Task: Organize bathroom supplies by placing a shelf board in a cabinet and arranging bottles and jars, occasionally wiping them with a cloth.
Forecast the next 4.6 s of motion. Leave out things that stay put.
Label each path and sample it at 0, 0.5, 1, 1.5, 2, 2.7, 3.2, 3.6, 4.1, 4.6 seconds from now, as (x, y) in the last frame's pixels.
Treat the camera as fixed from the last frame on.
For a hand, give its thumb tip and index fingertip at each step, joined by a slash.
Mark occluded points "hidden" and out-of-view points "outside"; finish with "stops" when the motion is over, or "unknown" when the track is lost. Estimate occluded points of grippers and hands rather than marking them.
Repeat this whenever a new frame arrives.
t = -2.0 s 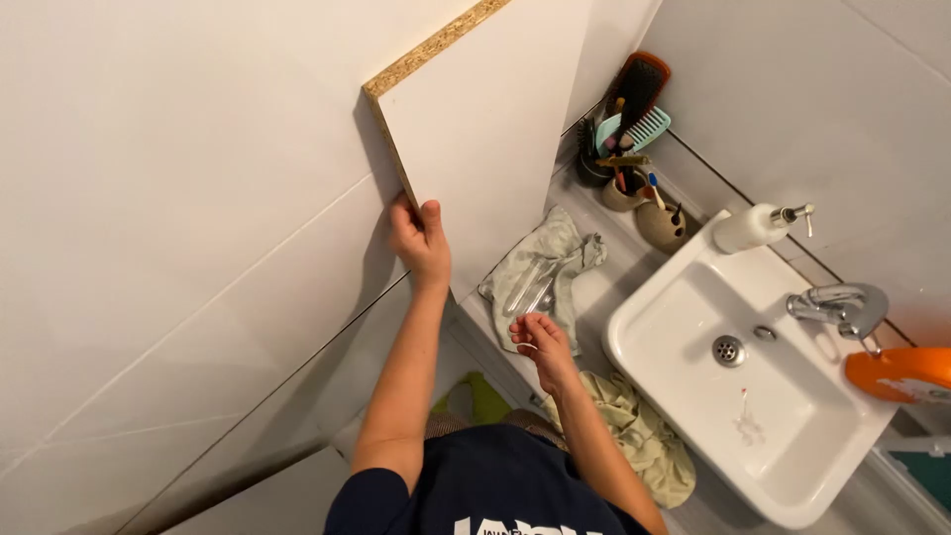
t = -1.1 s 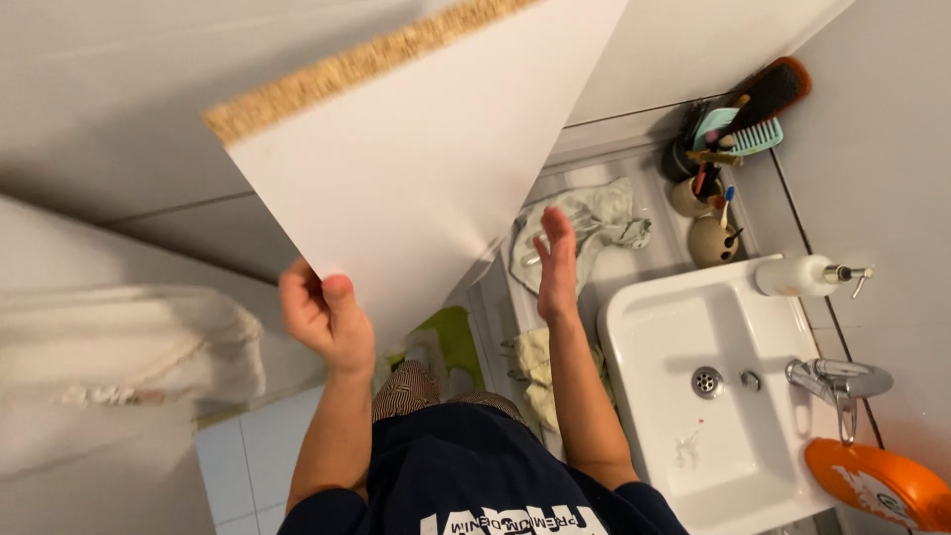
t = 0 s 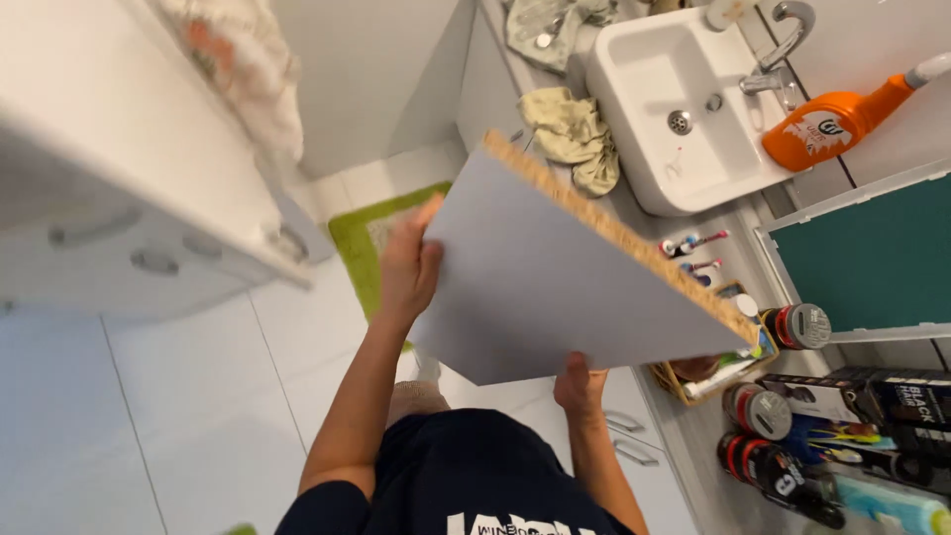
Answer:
white shelf board: (557, 275) (513, 373) (365, 475) (173, 513) (94, 355) (77, 352) (62, 322) (60, 304) (40, 325) (28, 332)
left hand: (437, 236)/(428, 202) (395, 492)/(383, 507) outside outside outside outside outside outside/(15, 395) outside/(10, 386) outside
right hand: (578, 348)/(584, 319) (559, 455)/(535, 425) outside/(365, 533) outside (153, 468)/(166, 427) (83, 476)/(121, 421) (55, 405)/(67, 402) (58, 342)/(79, 338) (60, 359)/(97, 349) outside

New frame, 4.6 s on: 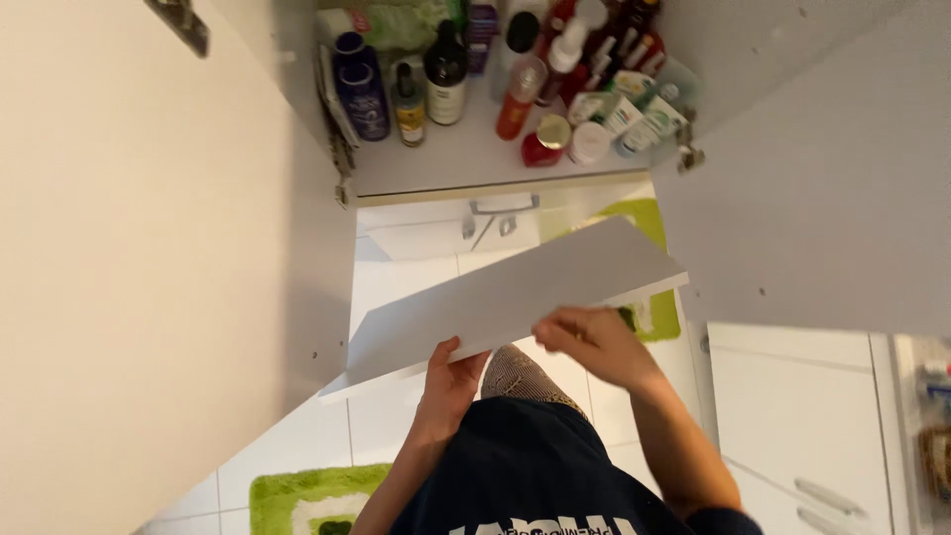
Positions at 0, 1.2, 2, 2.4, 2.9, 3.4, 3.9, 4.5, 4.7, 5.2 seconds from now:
white shelf board: (505, 305) (472, 281) (473, 301) (484, 353) (599, 342) (719, 298) (748, 187) (740, 20) outside outside
left hand: (455, 338)/(467, 332) (473, 305)/(479, 306) (466, 330)/(472, 327) (460, 385)/(465, 384) (499, 410)/(506, 397) (520, 365)/(521, 364) (503, 275)/(527, 263) (542, 147)/(561, 126) (549, 105)/(567, 82) (555, 51)/(560, 40)
right hand: (544, 330)/(536, 331) (401, 18)/(416, 5) (580, 182)/(592, 206) (603, 295)/(595, 301) (687, 380)/(680, 361) (808, 467)/(817, 453) (894, 378)/(939, 316) outside outside outside

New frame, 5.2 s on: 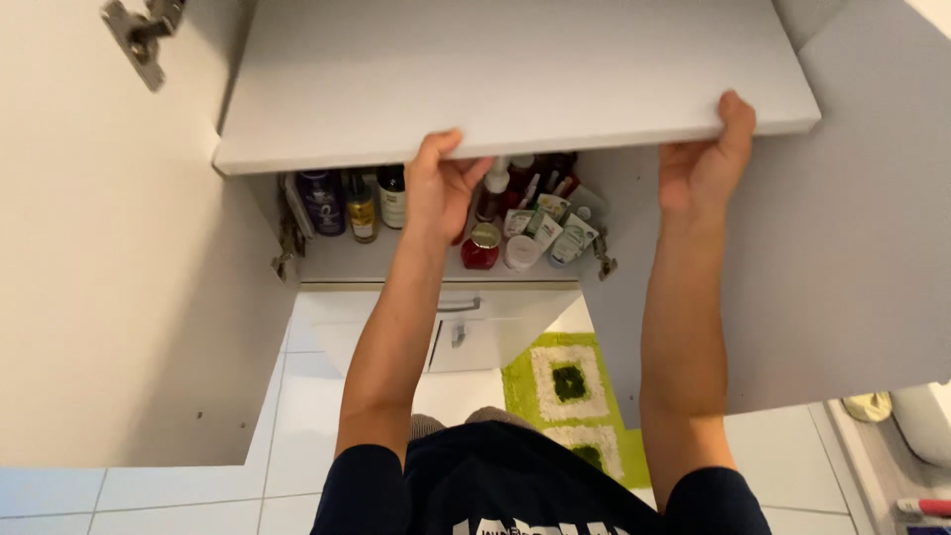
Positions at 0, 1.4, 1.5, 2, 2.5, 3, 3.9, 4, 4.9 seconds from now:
white shelf board: (513, 74) (455, 85) (451, 84) (440, 104) (448, 106) (493, 128) stops
left hand: (448, 134)/(456, 131) (435, 118)/(438, 121) (435, 121)/(438, 126) (432, 137)/(441, 140) (343, 150)/(362, 176) (418, 243)/(429, 261) outside outside outside
right hand: (731, 96)/(720, 79) (617, 105)/(617, 100) (615, 112)/(613, 113) (597, 145)/(596, 141) (580, 163)/(554, 182) (550, 245)/(533, 262) outside outside outside

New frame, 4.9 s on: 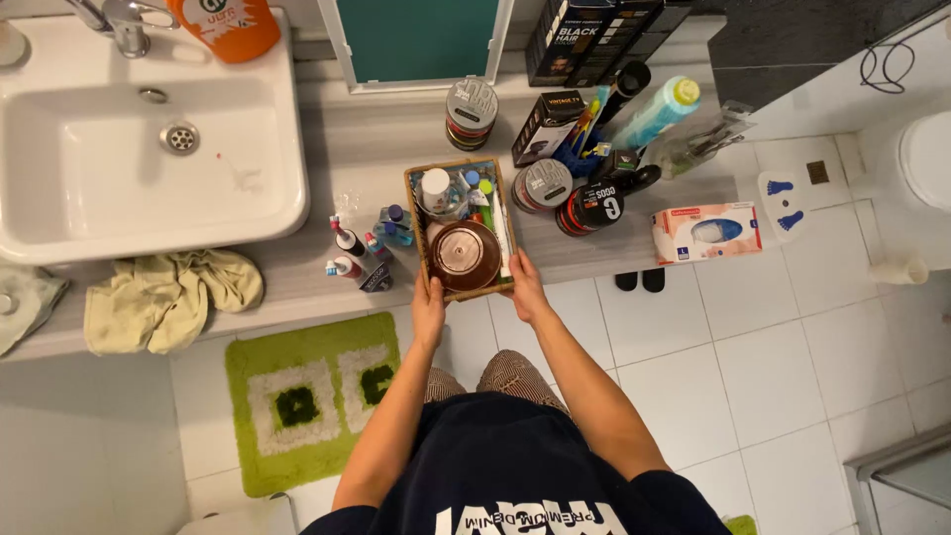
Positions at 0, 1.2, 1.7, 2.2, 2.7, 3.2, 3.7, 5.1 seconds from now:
wicker basket of toiletries with brown bowl: (462, 229) outside outside outside outside outside outside outside
left hand: (435, 277)/(425, 262) outside outside outside outside outside outside outside
right hand: (514, 256)/(511, 245) outside outside outside outside outside outside outside

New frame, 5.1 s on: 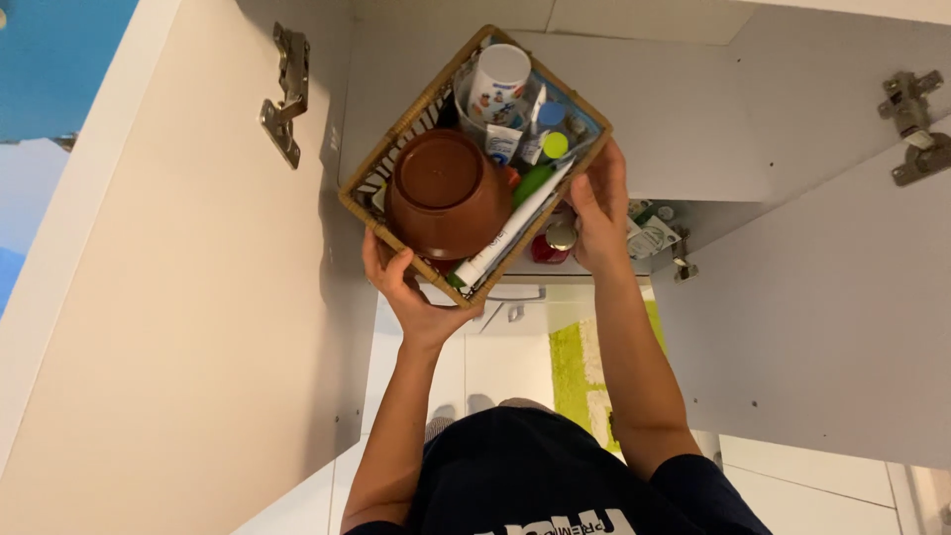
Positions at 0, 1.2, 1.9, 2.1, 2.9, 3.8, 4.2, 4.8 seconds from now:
wicker basket of toiletries with brown bowl: (475, 166) (522, 178) (514, 173) (516, 182) (462, 134) (410, 112) (407, 108) (401, 82)
left hand: (482, 286)/(404, 250) (472, 251)/(483, 157) (480, 283)/(451, 261) (475, 284)/(435, 287) (478, 259)/(408, 206) (387, 214)/(339, 190) (398, 209)/(409, 174) (384, 198)/(373, 170)
right hand: (583, 177)/(596, 131) (632, 195)/(636, 171) (629, 196)/(630, 178) (627, 219)/(634, 202) (532, 229)/(571, 203) (456, 187)/(462, 129) (463, 180)/(502, 112) (455, 159)/(485, 116)

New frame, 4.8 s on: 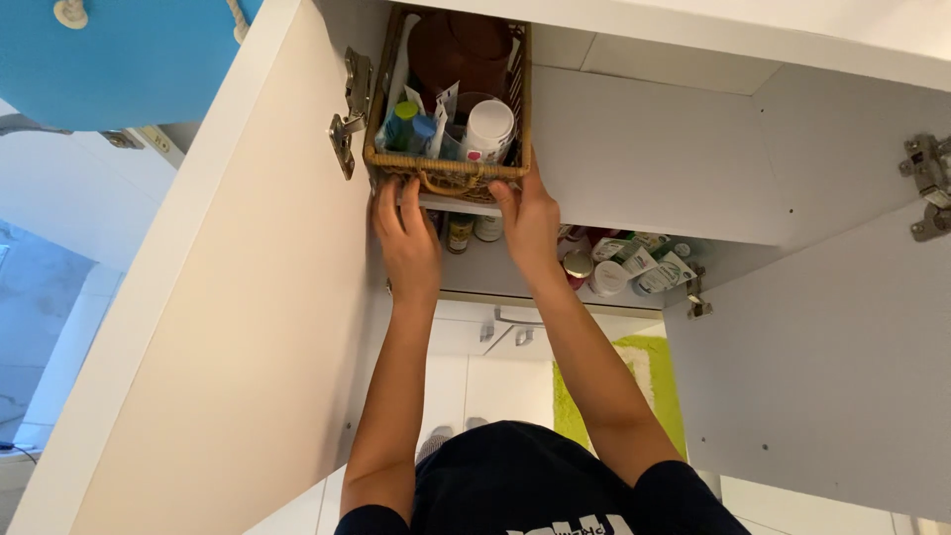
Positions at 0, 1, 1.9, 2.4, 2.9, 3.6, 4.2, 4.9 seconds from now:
wicker basket of toiletries with brown bowl: (450, 104) (458, 110) (529, 211) hidden hidden hidden hidden hidden
left hand: (419, 210)/(413, 182) (449, 230)/(430, 193) (648, 509)/(653, 498) outside outside outside outside outside
right hand: (492, 179)/(524, 141) (504, 187)/(523, 167) (674, 529)/(679, 516) outside outside outside outside outside

